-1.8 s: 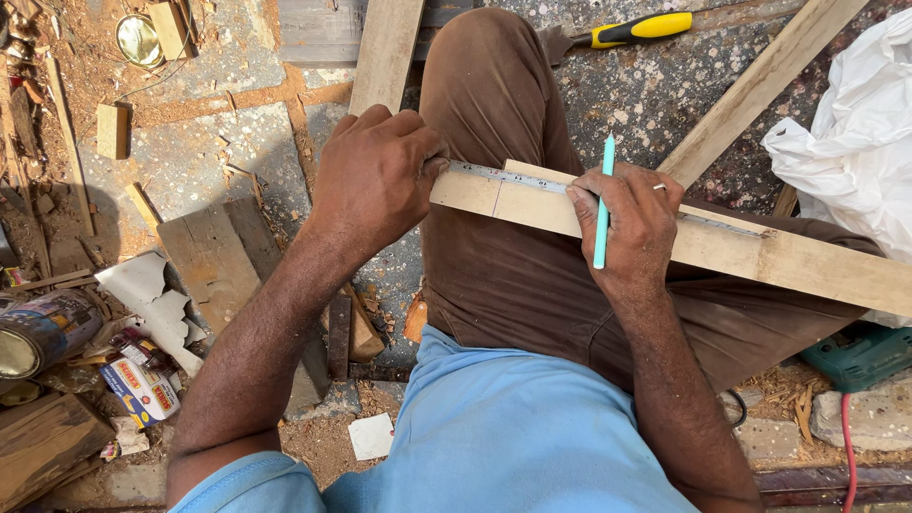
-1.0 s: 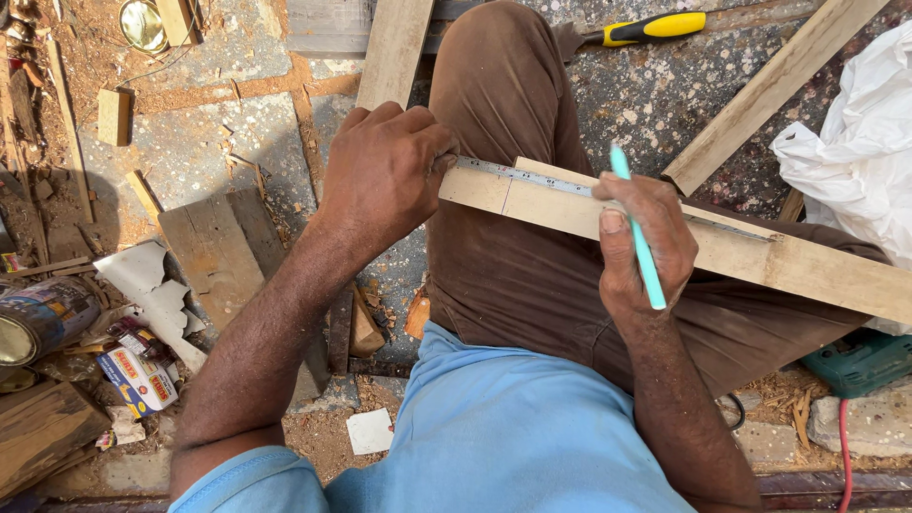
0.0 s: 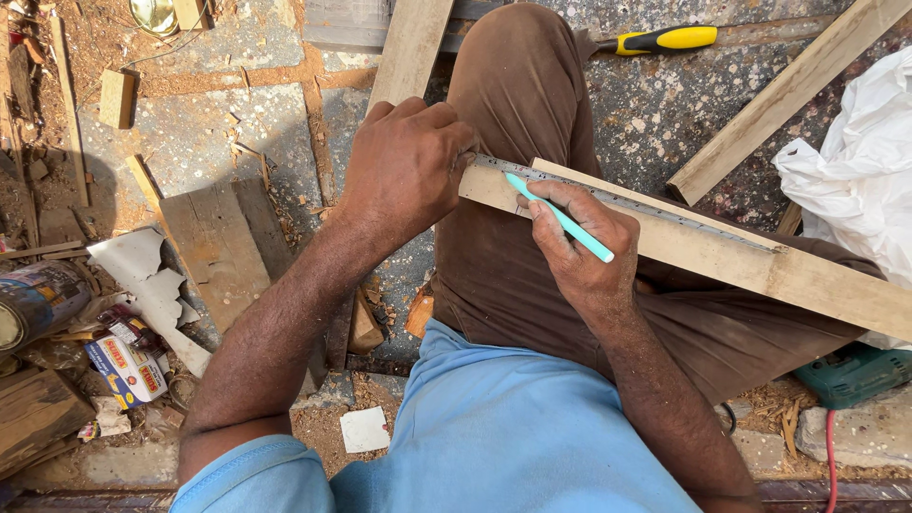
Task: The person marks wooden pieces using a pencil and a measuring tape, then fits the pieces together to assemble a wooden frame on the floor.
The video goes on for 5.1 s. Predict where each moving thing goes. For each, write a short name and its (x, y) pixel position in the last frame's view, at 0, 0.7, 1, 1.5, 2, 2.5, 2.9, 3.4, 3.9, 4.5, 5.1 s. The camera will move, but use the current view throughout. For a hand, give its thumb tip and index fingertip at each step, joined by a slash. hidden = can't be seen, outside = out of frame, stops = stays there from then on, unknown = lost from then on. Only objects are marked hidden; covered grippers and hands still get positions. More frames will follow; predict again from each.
turquoise pencil: (560, 218) (558, 220) (559, 215) (563, 229) (563, 226) (565, 226) (566, 225) (565, 222) (560, 224) (540, 210) (540, 208)
left hand: (453, 160)/(461, 139) (455, 161)/(465, 140) (465, 157)/(465, 141) (453, 143)/(449, 135) (459, 154)/(456, 135) (460, 148)/(457, 138) (453, 143)/(460, 135) (446, 141)/(455, 129) stops

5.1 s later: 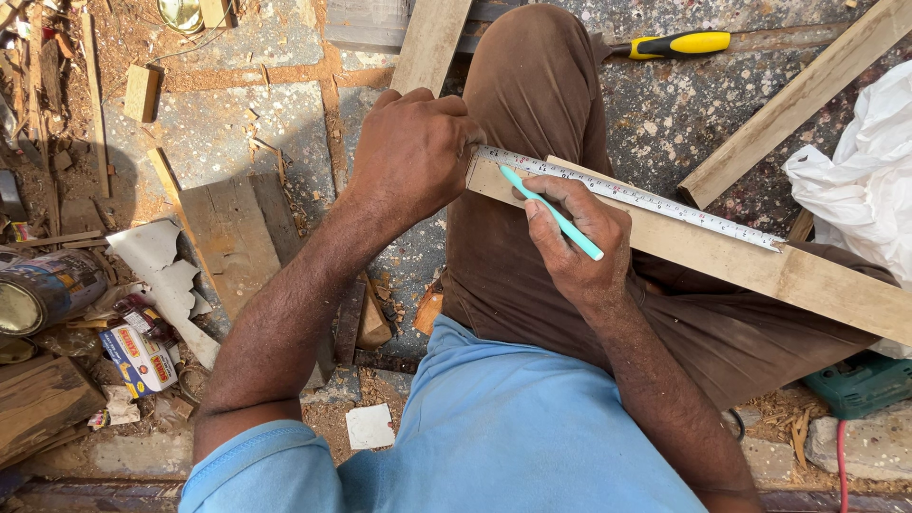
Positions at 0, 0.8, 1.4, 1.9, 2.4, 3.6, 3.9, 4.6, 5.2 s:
turquoise pencil: (550, 212) (547, 211) (546, 210) (548, 205) (552, 209) (550, 199) (550, 210) (679, 267) (609, 218)
long notched wooden plank: (695, 244) (695, 244) (695, 244) (695, 244) (695, 244) (695, 244) (695, 244) (758, 294) (723, 296)
blue measuring tape: (494, 154) (494, 156) (494, 155) (494, 157) (461, 144) (401, 184) (402, 200) (389, 225) (389, 225)
left hand: (455, 147)/(470, 134) (454, 149)/(466, 137) (464, 150)/(470, 137) (460, 150)/(470, 138) (470, 139)/(471, 137) (416, 177)/(405, 168) (418, 182)/(406, 176) (495, 190)/(497, 140) (491, 184)/(496, 133)
right hand: (531, 202)/(530, 185) (528, 204)/(523, 182) (528, 204)/(524, 183) (531, 204)/(525, 183) (535, 201)/(530, 179) (535, 197)/(528, 178) (534, 198)/(527, 179) (647, 244)/(654, 215) (572, 208)/(571, 179)

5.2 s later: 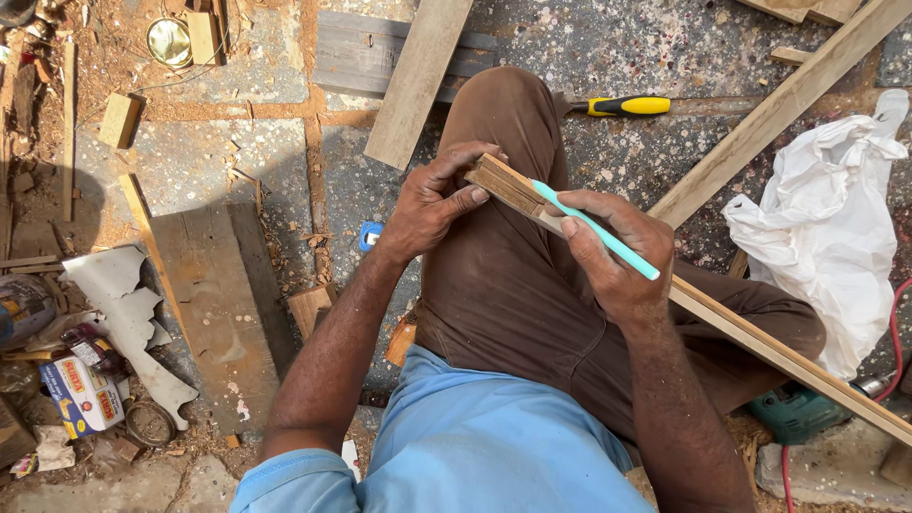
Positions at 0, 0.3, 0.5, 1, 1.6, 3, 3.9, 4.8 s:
turquoise pencil: (596, 229) (585, 239) (578, 236) (580, 210) (560, 204) (557, 207) (554, 208) (594, 210)
left hand: (486, 197)/(494, 152) (487, 205)/(496, 147) (491, 185)/(498, 146) (475, 159)/(493, 145) (475, 157)/(493, 144) (472, 158)/(492, 145) stops
right hand: (564, 219)/(564, 194) (559, 227)/(561, 202) (553, 227)/(553, 204) (550, 200)/(546, 183) (532, 193)/(528, 181) (528, 190)/(528, 176) (529, 189)/(527, 175) (563, 192)/(557, 180)

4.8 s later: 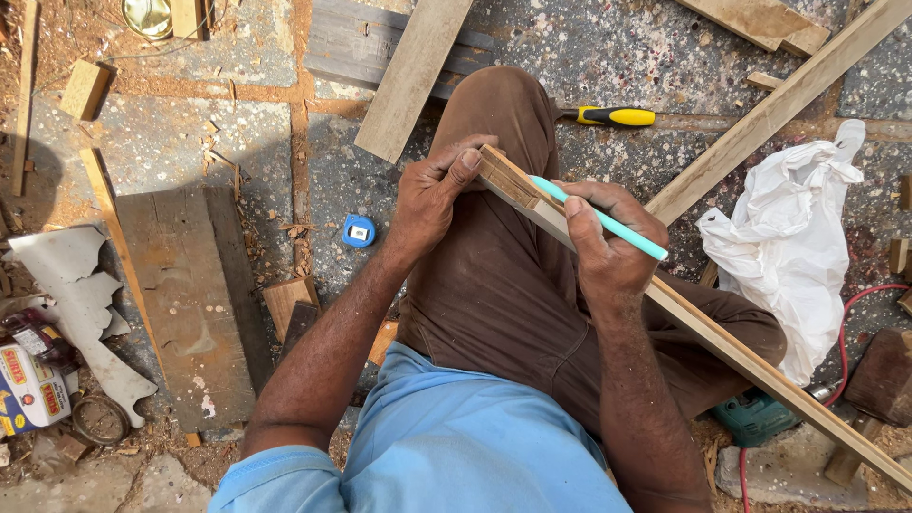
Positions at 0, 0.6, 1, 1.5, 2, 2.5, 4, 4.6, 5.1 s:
turquoise pencil: (598, 217) (604, 194) (602, 188) (594, 193) (594, 198) (600, 193) (746, 320) (736, 297) (739, 291)
long notched wooden plank: (684, 312) (688, 312) (684, 313) (681, 311) (682, 313) (684, 312) (682, 295) (683, 285) (683, 283)
right hand: (570, 197)/(564, 185) (570, 192)/(571, 180) (564, 184)/(565, 183) (557, 188)/(556, 187) (559, 188)/(560, 185) (563, 186)/(562, 183) (701, 305)/(724, 299) (706, 280)/(718, 278) (697, 288)/(716, 275)

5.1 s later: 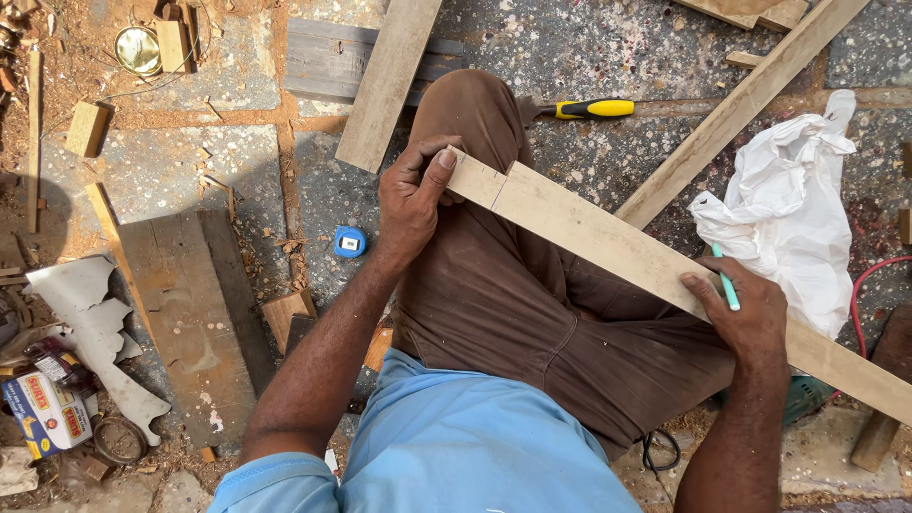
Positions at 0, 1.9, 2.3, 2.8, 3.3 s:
turquoise pencil: (725, 276) (741, 329) (721, 295) (717, 275) (725, 299)
long notched wooden plank: (663, 271) (695, 314) (562, 230) (533, 179) (554, 180)
left hand: (447, 156)/(458, 143) (622, 273)/(687, 219) (632, 294)/(679, 245) (649, 253)/(668, 230) (664, 349)/(699, 313)
right hand: (683, 277)/(702, 263) (721, 320)/(743, 312) (695, 287)/(709, 274) (684, 268)/(695, 257) (697, 285)/(708, 276)

